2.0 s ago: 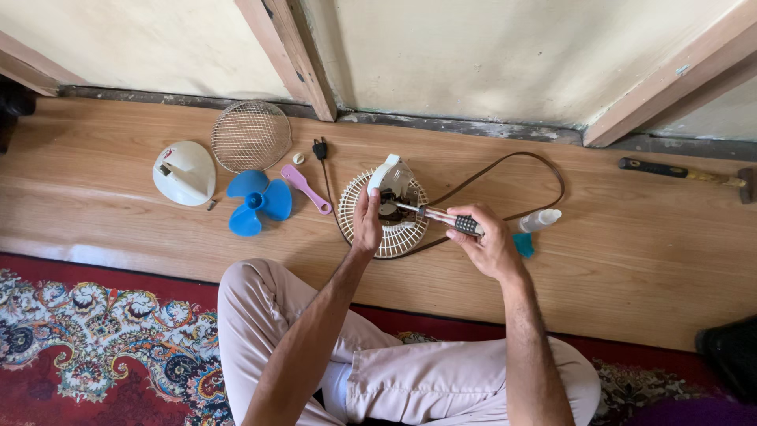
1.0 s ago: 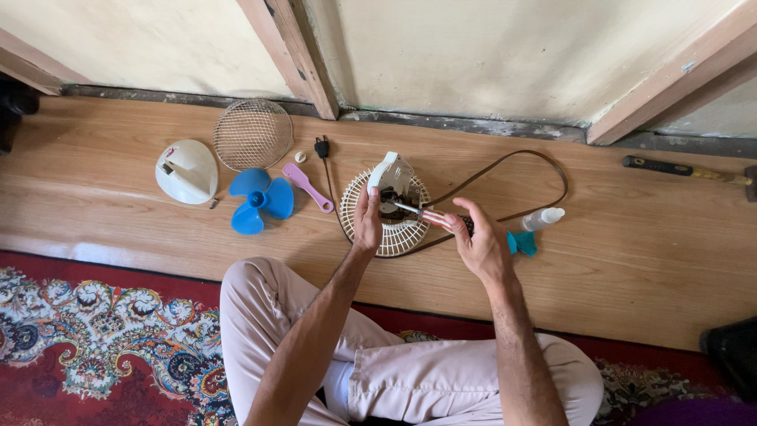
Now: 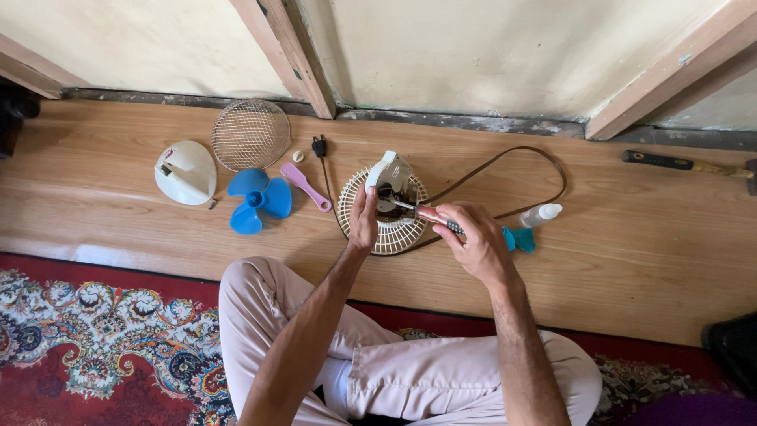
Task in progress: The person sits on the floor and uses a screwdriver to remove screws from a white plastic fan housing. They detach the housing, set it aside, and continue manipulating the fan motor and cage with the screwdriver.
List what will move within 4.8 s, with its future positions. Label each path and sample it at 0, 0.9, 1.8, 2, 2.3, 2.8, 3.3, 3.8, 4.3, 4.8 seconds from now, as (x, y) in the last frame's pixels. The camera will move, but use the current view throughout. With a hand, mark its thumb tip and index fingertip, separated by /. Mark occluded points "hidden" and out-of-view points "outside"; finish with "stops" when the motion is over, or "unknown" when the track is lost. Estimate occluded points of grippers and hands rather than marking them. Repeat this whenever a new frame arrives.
right hand: (435, 228)/(441, 209) (433, 229)/(436, 210) (429, 232)/(432, 212) (436, 217)/(447, 195) (432, 233)/(435, 204) (435, 222)/(444, 195) (431, 227)/(448, 196) (431, 221)/(444, 196) (433, 217)/(442, 201) (456, 214)/(468, 198)

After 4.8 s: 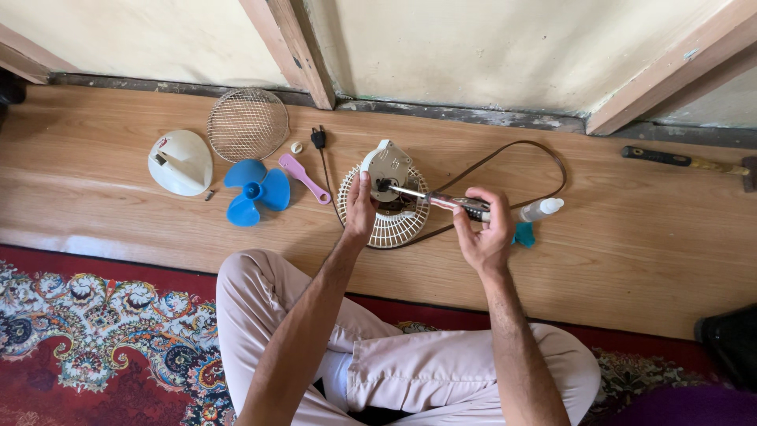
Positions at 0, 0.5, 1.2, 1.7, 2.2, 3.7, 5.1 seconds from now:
screwdriver with patterned handle: (446, 201) (466, 194) (472, 197) (486, 206) (464, 221) (450, 230) (450, 230)
white plastic motor housing cover: (386, 168) (379, 166) (346, 166) (325, 178) (331, 198) (306, 195) (296, 179)
left hand: (363, 175)/(375, 168) (358, 169)/(364, 160) (319, 171)/(333, 163) (295, 189)/(309, 177) (296, 206)/(319, 194) (273, 201)/(295, 190) (267, 189)/(286, 176)
right hand: (458, 208)/(471, 192) (487, 198)/(499, 186) (500, 204)/(503, 198) (487, 221)/(491, 199) (456, 236)/(462, 223) (390, 248)/(393, 245) (337, 201)/(342, 198)

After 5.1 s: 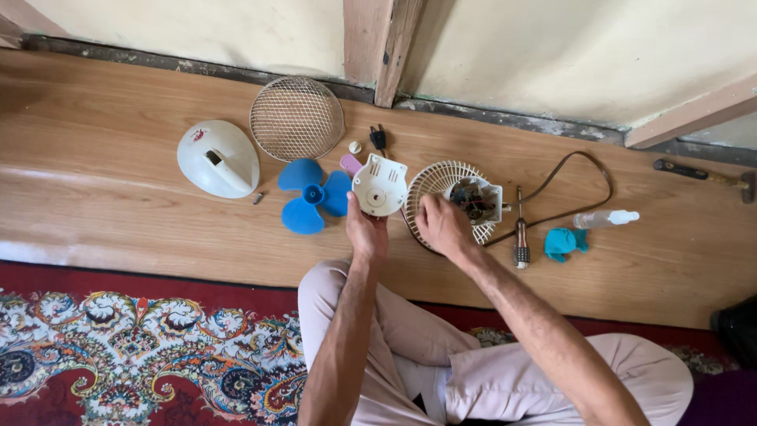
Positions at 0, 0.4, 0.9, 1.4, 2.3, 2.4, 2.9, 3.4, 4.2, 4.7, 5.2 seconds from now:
white plastic motor housing cover: (380, 186) (346, 133) (335, 130) (333, 129) (376, 129) (389, 133) (432, 141) (421, 134) (343, 115) (348, 105) (358, 100)
black plug with brown cord: (377, 137) (377, 137) (379, 138) (398, 177) stops
left hand: (348, 196)/(363, 181) (315, 146)/(332, 133) (304, 144)/(322, 129) (302, 144)/(320, 130) (342, 137)/(358, 128) (357, 138)/(374, 129) (401, 138)/(421, 133) (389, 133)/(408, 129) (311, 128)/(331, 115) (322, 115)/(335, 104) (343, 113)/(349, 101)
right hand: (422, 211)/(426, 209) (411, 144)/(411, 141) (376, 132)/(374, 131) (389, 149)/(388, 149) (438, 134)/(432, 130) (464, 142)/(460, 138) (519, 182)/(517, 176) (501, 171)/(504, 166) (380, 131)/(381, 134) (371, 115)/(373, 110) (380, 130)/(382, 135)

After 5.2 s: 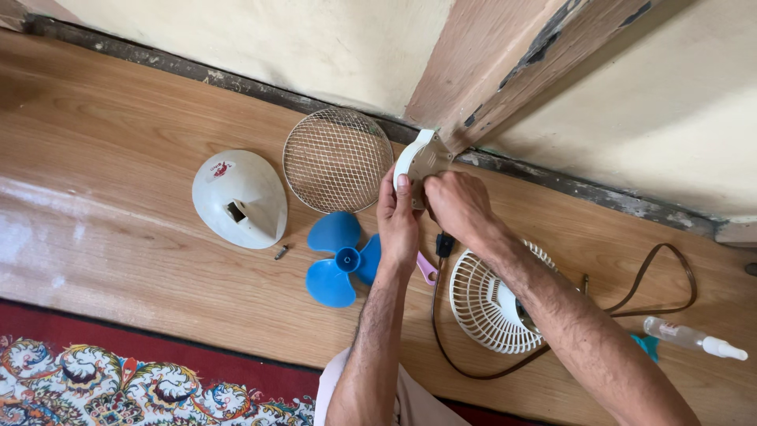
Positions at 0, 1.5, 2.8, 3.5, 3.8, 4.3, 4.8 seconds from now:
screwdriver with patterned handle: (584, 284) (584, 284) (584, 284) (566, 306) (594, 321) outside outside
white plastic motor housing cover: (421, 163) (407, 180) (632, 401) (641, 376) (682, 394) outside outside
left hand: (401, 179)/(407, 160) (366, 180)/(392, 171) outside/(660, 367) (641, 412)/(661, 347) outside/(707, 359) outside outside
right hand: (434, 192)/(436, 198) (452, 168)/(445, 175) (666, 358)/(640, 340) (558, 321)/(577, 301) (592, 332)/(606, 311) outside outside

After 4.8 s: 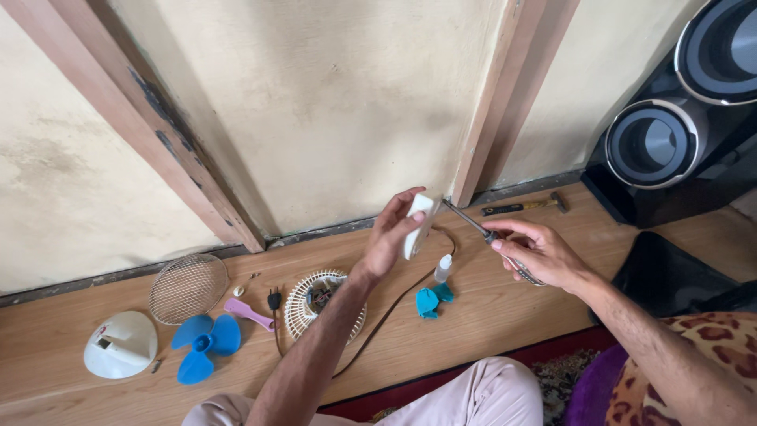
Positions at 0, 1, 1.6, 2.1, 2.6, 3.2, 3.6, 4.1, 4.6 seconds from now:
screwdriver with patterned handle: (497, 241) (523, 216) (522, 216) (521, 216) (519, 222) (522, 230) stops
white plastic motor housing cover: (418, 225) (464, 189) (501, 187) (494, 183) (494, 190) (495, 198) (493, 197) stops
left hand: (422, 214)/(423, 188) (473, 204)/(467, 165) (506, 215)/(512, 161) (500, 208)/(503, 158) (502, 216)/(507, 166) (502, 223)/(511, 174) (500, 223)/(506, 176) stops
right hand: (496, 248)/(482, 227) (516, 213)/(500, 201) (508, 223)/(507, 206) (517, 206)/(504, 208) (512, 211)/(505, 206) (507, 214)/(503, 210) (515, 202)/(505, 214) (507, 212)/(504, 204) (509, 204)/(494, 205)

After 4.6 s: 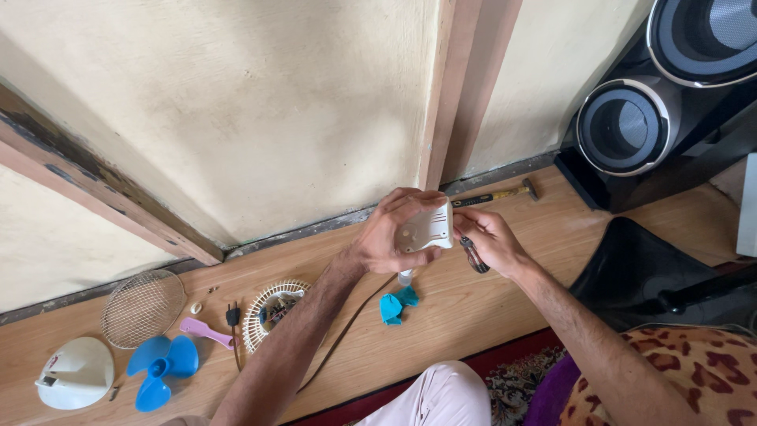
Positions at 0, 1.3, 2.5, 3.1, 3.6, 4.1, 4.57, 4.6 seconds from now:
screwdriver with patterned handle: (473, 254) (466, 263) (461, 263) (455, 264) (453, 270) stops
white plastic motor housing cover: (426, 228) (425, 238) (421, 242) (420, 243) (419, 251) (410, 247) (409, 254) (409, 254)
left hand: (431, 256)/(443, 202) (428, 267)/(442, 213) (423, 270)/(437, 216) (422, 272)/(434, 216) (420, 281)/(435, 227) (413, 274)/(422, 221) (413, 283)/(424, 230) (413, 283)/(425, 231)
right hand: (456, 221)/(443, 220) (452, 234)/(445, 226) (447, 238)/(446, 228) (442, 241)/(440, 229) (439, 247)/(444, 241) (442, 240)/(427, 233) (437, 249)/(436, 237) (436, 249)/(435, 237)

